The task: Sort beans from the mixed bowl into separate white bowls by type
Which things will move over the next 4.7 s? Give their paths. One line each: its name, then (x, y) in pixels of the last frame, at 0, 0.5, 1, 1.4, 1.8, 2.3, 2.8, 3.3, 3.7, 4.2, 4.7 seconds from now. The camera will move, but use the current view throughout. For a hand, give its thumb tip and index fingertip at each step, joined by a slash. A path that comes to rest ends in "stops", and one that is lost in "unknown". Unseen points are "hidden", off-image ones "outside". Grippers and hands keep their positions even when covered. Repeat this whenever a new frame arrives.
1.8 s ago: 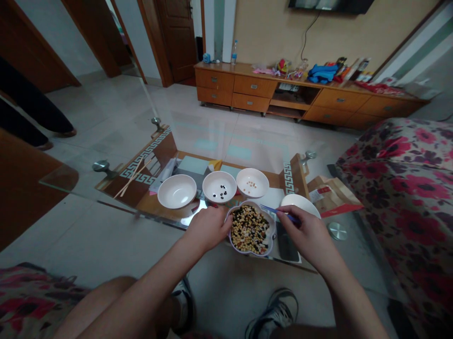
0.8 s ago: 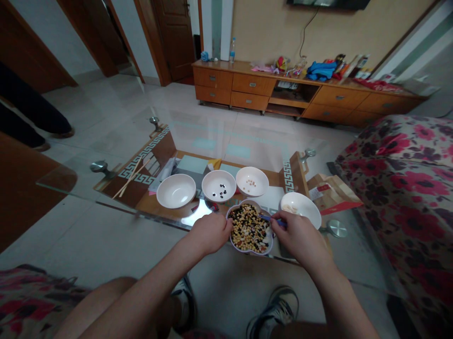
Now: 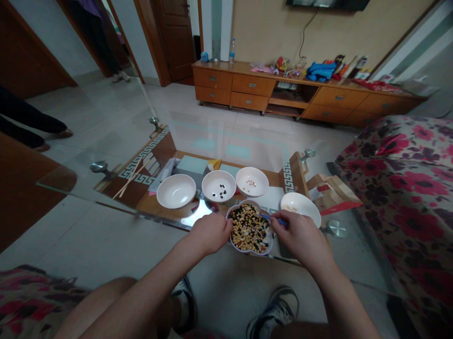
purple tweezers: (273, 218) (310, 209) (313, 215) (312, 211) (289, 220) (280, 229) (277, 229) (279, 226) (286, 216) (313, 216) (313, 213)
right hand: (273, 218)/(270, 221) (309, 208)/(308, 211) (312, 214)/(312, 216) (313, 211)/(312, 212) (284, 217)/(281, 221) (280, 227)/(278, 232) (277, 227)/(276, 233) (277, 224)/(276, 231) (285, 215)/(283, 221) (313, 215)/(312, 219) (312, 211)/(312, 214)

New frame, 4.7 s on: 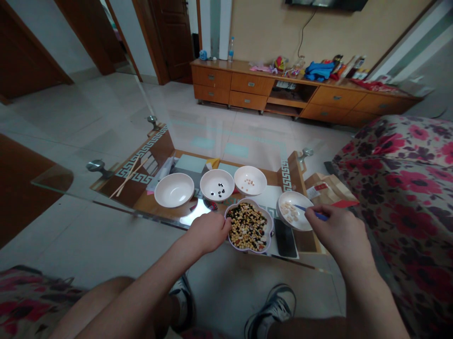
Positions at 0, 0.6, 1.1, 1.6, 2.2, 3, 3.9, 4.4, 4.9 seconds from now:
purple tweezers: (310, 212) (273, 224) (266, 228) (267, 226) (266, 224) (265, 224) (261, 231) (260, 234) (265, 232)
right hand: (309, 210)/(309, 212) (270, 224)/(266, 227) (266, 227)/(263, 232) (267, 225)/(262, 230) (266, 225)/(262, 228) (266, 224)/(261, 229) (259, 232)/(255, 234) (261, 236)/(255, 238) (266, 232)/(261, 234)

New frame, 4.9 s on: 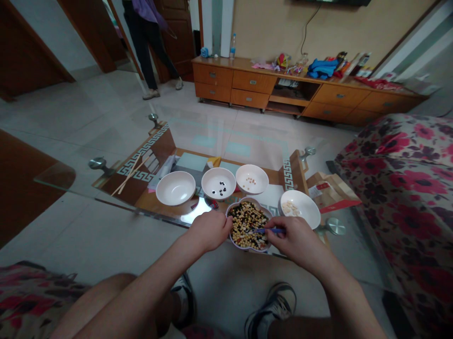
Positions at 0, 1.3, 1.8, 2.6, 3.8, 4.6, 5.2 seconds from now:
purple tweezers: (267, 231) (263, 231) (262, 211) (254, 197) (257, 234) (259, 213) (243, 195)
right hand: (268, 231)/(263, 233) (265, 231)/(259, 237) (261, 211)/(256, 211) (252, 198)/(248, 196) (259, 234)/(253, 239) (260, 212)/(256, 214) (242, 195)/(238, 193)

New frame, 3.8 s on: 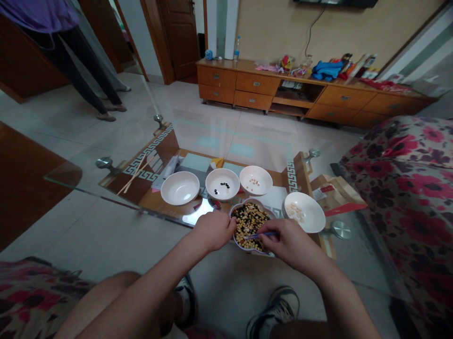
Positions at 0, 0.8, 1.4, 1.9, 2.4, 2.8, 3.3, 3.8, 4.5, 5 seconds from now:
purple tweezers: (260, 235) (263, 215) (247, 196) (260, 199) (271, 222) (266, 234) stops
right hand: (262, 236)/(256, 240) (264, 214)/(260, 215) (246, 196)/(242, 194) (260, 201)/(255, 198) (272, 221)/(268, 223) (267, 232)/(263, 236) (267, 238)/(261, 242) stops

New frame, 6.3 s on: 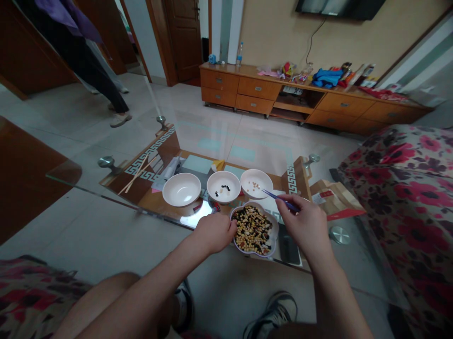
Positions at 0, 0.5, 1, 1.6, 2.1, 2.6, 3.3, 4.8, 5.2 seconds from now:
purple tweezers: (279, 200) (269, 229) (265, 237) (262, 238) (264, 230) (279, 202) (270, 223) (271, 243) (270, 243)
right hand: (279, 199)/(276, 199) (271, 229)/(268, 233) (268, 238)/(263, 242) (265, 238)/(260, 242) (266, 231)/(260, 236) (279, 202)/(277, 202) (271, 223)/(268, 226) (277, 245)/(272, 250) (275, 244)/(271, 249)

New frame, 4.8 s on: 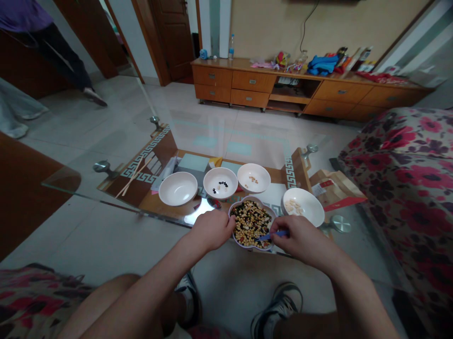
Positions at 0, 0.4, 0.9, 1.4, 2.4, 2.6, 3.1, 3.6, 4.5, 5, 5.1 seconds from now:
purple tweezers: (270, 236) (270, 236) (270, 235) (268, 236) (279, 192) (278, 195) (264, 218) (264, 220) (260, 224) stops
right hand: (276, 237)/(272, 242) (274, 236)/(271, 242) (274, 236)/(269, 241) (272, 237)/(268, 242) (276, 191)/(275, 191) (277, 194)/(276, 195) (265, 218)/(262, 222) (265, 220)/(262, 224) (262, 225)/(258, 228) stops

